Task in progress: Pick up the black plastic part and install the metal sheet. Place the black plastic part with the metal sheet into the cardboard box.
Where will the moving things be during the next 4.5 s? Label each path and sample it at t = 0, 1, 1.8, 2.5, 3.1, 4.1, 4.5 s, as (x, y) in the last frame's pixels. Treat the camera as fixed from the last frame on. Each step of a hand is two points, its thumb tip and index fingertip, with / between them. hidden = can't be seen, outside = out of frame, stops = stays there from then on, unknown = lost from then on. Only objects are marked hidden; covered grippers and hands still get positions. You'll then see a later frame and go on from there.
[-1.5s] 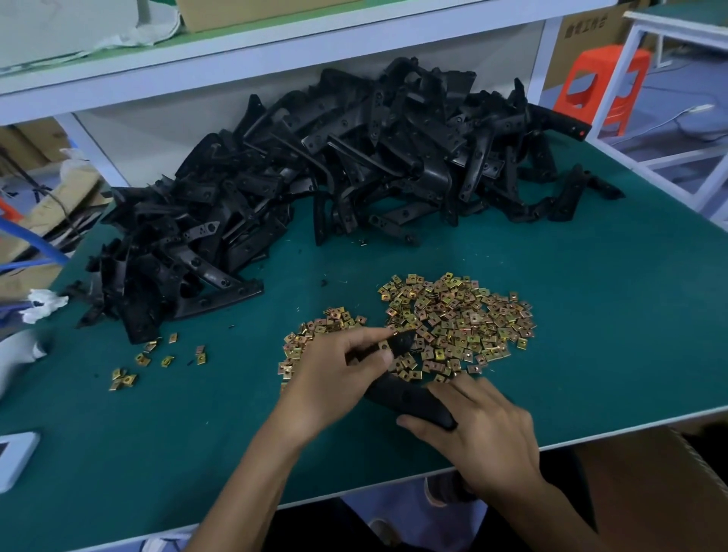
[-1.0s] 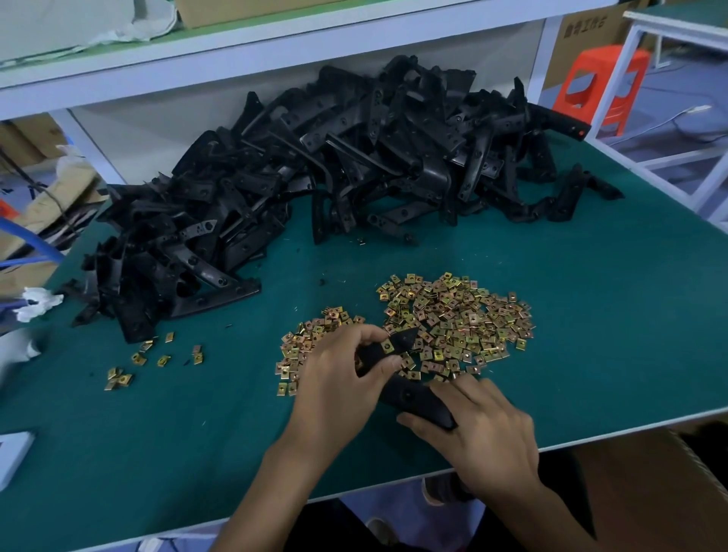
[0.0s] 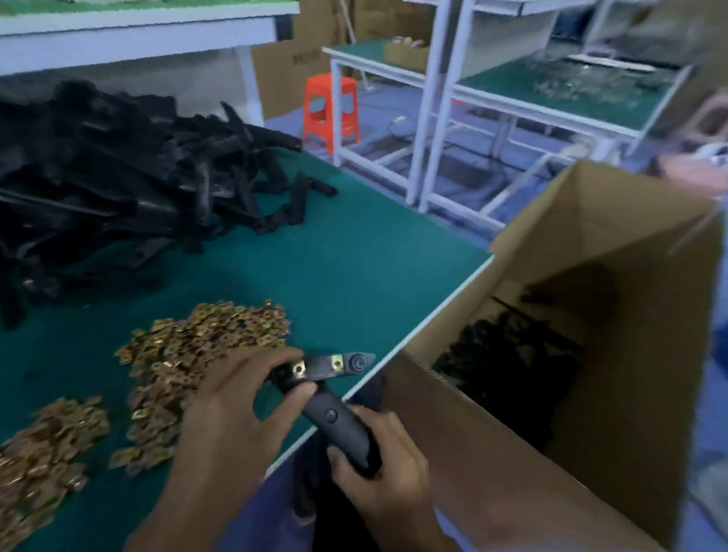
black plastic angled bracket: outside outside outside (134, 369) (260, 341) (207, 372) (214, 367)
left hand: (306, 389)/(298, 360) (224, 482)/(224, 448) outside (60, 430)/(64, 418) (98, 430)/(107, 428) (50, 425)/(49, 405) (69, 414)/(60, 405)
right hand: (335, 448)/(346, 411) (409, 385)/(409, 367) (219, 461)/(203, 438) (169, 393)/(136, 431) (230, 373)/(223, 366) (176, 437)/(172, 395) (185, 431)/(179, 397)

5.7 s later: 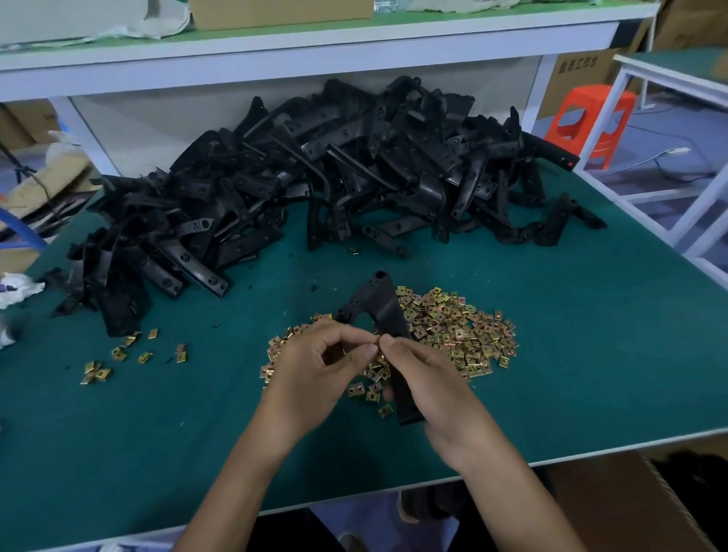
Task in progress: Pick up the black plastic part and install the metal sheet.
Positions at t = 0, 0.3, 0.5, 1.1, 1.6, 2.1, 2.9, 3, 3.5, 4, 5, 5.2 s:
black plastic angled bracket: (389, 319) (381, 332) (377, 331) (396, 348) (405, 345) (410, 349) (444, 337) (442, 336) (395, 354) (398, 355) (394, 358) (404, 356)
small brass metal clip: (378, 340) (376, 339) (352, 326) (326, 328) (354, 347) (371, 351) (400, 332) (398, 334) (352, 371) hidden hidden hidden
small brass metal clip: hidden hidden hidden hidden hidden hidden hidden hidden (352, 328) (360, 327) (366, 335) (369, 332)
left hand: (372, 347)/(378, 340) (366, 341)/(374, 339) (350, 325)/(360, 333) (322, 335)/(332, 324) (350, 351)/(355, 343) (369, 354)/(372, 347) (396, 401)/(388, 394) (392, 401)/(389, 399) (337, 323)/(352, 317) (351, 325)/(358, 320) (365, 338)/(369, 332) (386, 353)/(370, 324)
right hand: (382, 337)/(364, 358) (373, 339)/(362, 347) (365, 347)/(352, 348) (403, 381)/(414, 335) (410, 385)/(420, 344) (409, 382)/(418, 344) (438, 375)/(457, 339) (436, 375)/(456, 339) (403, 393)/(410, 349) (406, 392)/(409, 348) (402, 396)/(405, 352) (403, 390)/(408, 352)

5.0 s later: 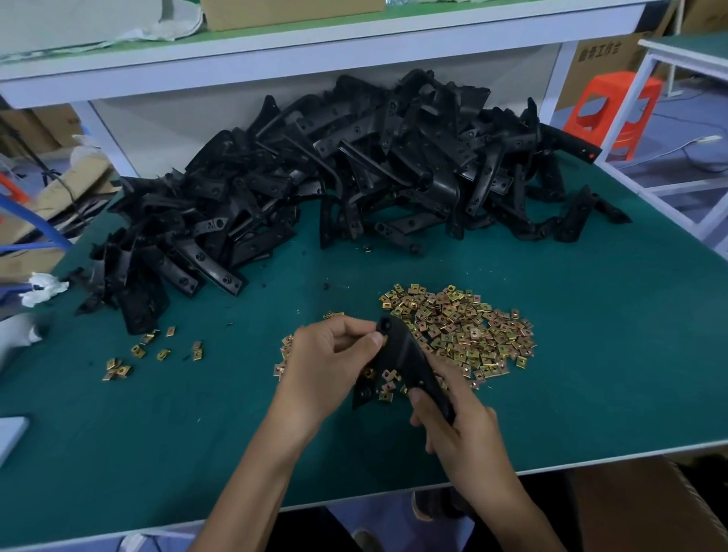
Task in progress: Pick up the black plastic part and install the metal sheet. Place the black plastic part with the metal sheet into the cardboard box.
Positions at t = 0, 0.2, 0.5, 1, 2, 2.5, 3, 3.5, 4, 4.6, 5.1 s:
black plastic angled bracket: (407, 357) (417, 356) (428, 351) (657, 500) hidden hidden hidden hidden hidden hidden hidden
black plastic angled bracket: (406, 225) (406, 225) (406, 225) (406, 225) (406, 225) (401, 226) (355, 244) (453, 332) (456, 334) (451, 337) (444, 340)
small brass metal clip: (379, 335) (381, 332) (395, 326) (678, 452) hidden hidden hidden hidden hidden hidden hidden
left hand: (378, 337)/(381, 331) (399, 353)/(382, 323) (410, 340)/(397, 326) (677, 475)/(685, 434) (440, 336)/(446, 326) (401, 238)/(401, 245) (324, 233)/(331, 252) (378, 315)/(376, 323) (379, 309)/(378, 304) (385, 339)/(390, 323) (384, 342)/(397, 332)
right hand: (415, 397)/(418, 352) (416, 391)/(421, 352) (429, 386)/(438, 348) (609, 504)/(619, 478) (506, 402)/(499, 386) (459, 377)/(459, 378) (467, 376)/(489, 347) (454, 392)/(477, 351) (456, 383)/(484, 347) (448, 389)/(466, 349) (443, 393)/(459, 354)

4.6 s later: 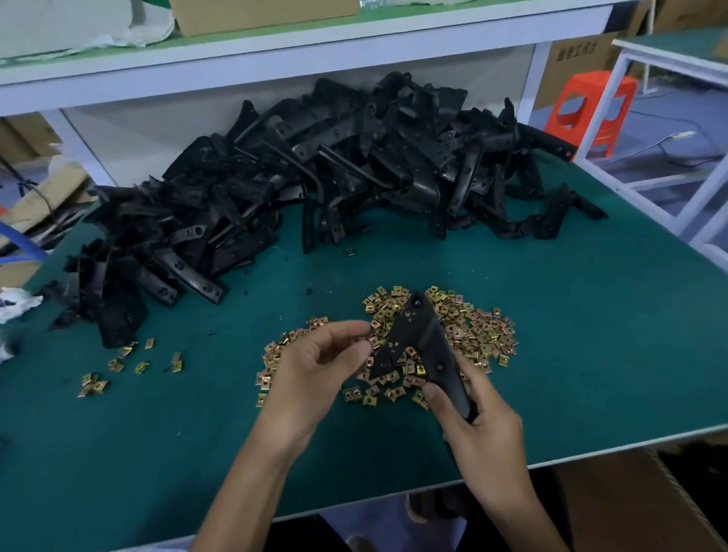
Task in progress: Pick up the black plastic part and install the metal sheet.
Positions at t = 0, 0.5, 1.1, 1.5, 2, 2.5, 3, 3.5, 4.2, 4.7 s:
black plastic angled bracket: (430, 338) (424, 342) (412, 346) (420, 343) (428, 339) (429, 339) (419, 344) (419, 343) (412, 350) (409, 350)
small brass metal clip: (370, 339) (371, 344) (378, 358) (381, 356) (388, 349) (386, 350) (380, 361) (379, 360) (374, 371) (372, 369)
small brass metal clip: hidden hidden hidden hidden hidden hidden (380, 315) (383, 317) (377, 330) (387, 335)
left hand: (365, 343)/(369, 327) (364, 346)/(376, 336) (376, 360)/(383, 351) (341, 339)/(353, 339) (348, 333)/(350, 319) (349, 340)/(349, 343) (377, 321)/(390, 300) (379, 323)/(385, 305) (374, 332)/(380, 302) (384, 332)/(391, 310)
right hand: (428, 391)/(446, 350) (425, 395)/(439, 355) (420, 393)/(425, 348) (422, 396)/(432, 360) (426, 393)/(442, 360) (428, 393)/(443, 358) (425, 396)/(432, 363) (427, 395)/(430, 363) (424, 394)/(427, 351) (424, 395)/(425, 357)

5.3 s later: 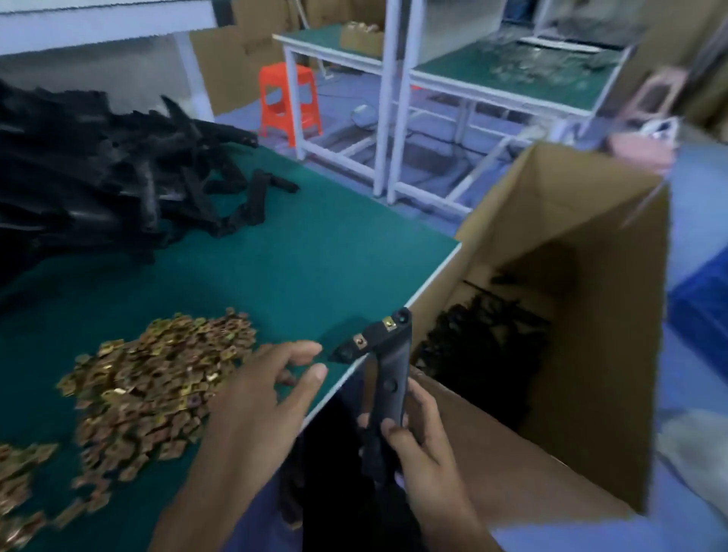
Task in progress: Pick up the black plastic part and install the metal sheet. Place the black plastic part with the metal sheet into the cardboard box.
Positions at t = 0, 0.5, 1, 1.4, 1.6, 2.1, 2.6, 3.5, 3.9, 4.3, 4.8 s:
black plastic angled bracket: (391, 370) (509, 372) hidden hidden hidden hidden hidden hidden hidden hidden hidden
black plastic angled bracket: outside outside outside outside outside outside (166, 364) (157, 375) (166, 373) (94, 351) (53, 367)
small brass metal clip: hidden hidden hidden hidden hidden hidden hidden (3, 441) (6, 444) (48, 437) outside
left hand: (318, 368)/(323, 354) (332, 410)/(343, 403) (84, 389)/(93, 382) outside outside outside (25, 473)/(35, 459) (14, 443)/(7, 437) (3, 448)/(9, 430) (39, 448)/(42, 432) outside
right hand: (384, 425)/(390, 383) (502, 383)/(535, 364) (196, 433)/(168, 420) (179, 428)/(170, 429) (179, 428)/(170, 432) (158, 423)/(134, 436) (192, 404)/(177, 398) (179, 419)/(171, 399) (175, 427)/(176, 432) (60, 447)/(92, 409) (42, 442)/(69, 423)

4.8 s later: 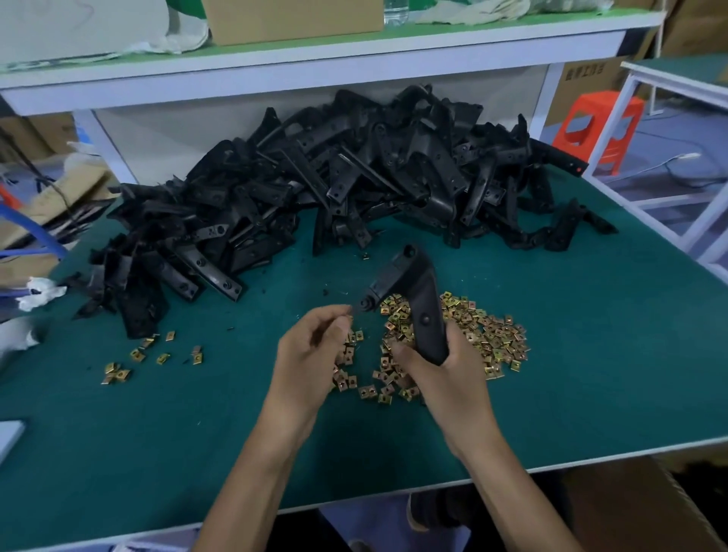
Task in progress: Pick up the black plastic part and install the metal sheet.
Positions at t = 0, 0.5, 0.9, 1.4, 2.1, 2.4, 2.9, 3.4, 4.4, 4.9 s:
black plastic angled bracket: (423, 298) (427, 341) (427, 344) (436, 344) (460, 336) (463, 335) (460, 338) (452, 340) (436, 342) (437, 342)
small brass metal clip: (349, 316) (365, 329) (388, 346) hidden hidden hidden hidden hidden hidden hidden
small brass metal clip: hidden hidden hidden hidden hidden hidden (365, 303) (391, 320) (386, 340) (389, 345)
left hand: (342, 321)/(352, 311) (358, 333)/(366, 324) (386, 349)/(393, 341) (316, 327)/(325, 318) (349, 333)/(352, 325) (366, 329)/(367, 329) (355, 296)/(367, 305) (382, 316)/(394, 320) (381, 336)/(388, 315) (381, 344)/(385, 320)
right hand: (393, 341)/(411, 339) (420, 376)/(427, 377) (420, 383)/(429, 386) (426, 383)/(432, 382) (445, 372)/(448, 382) (444, 373)/(447, 376) (441, 376)/(443, 378) (435, 378)/(440, 381) (425, 384)/(429, 383) (426, 382)/(428, 381)

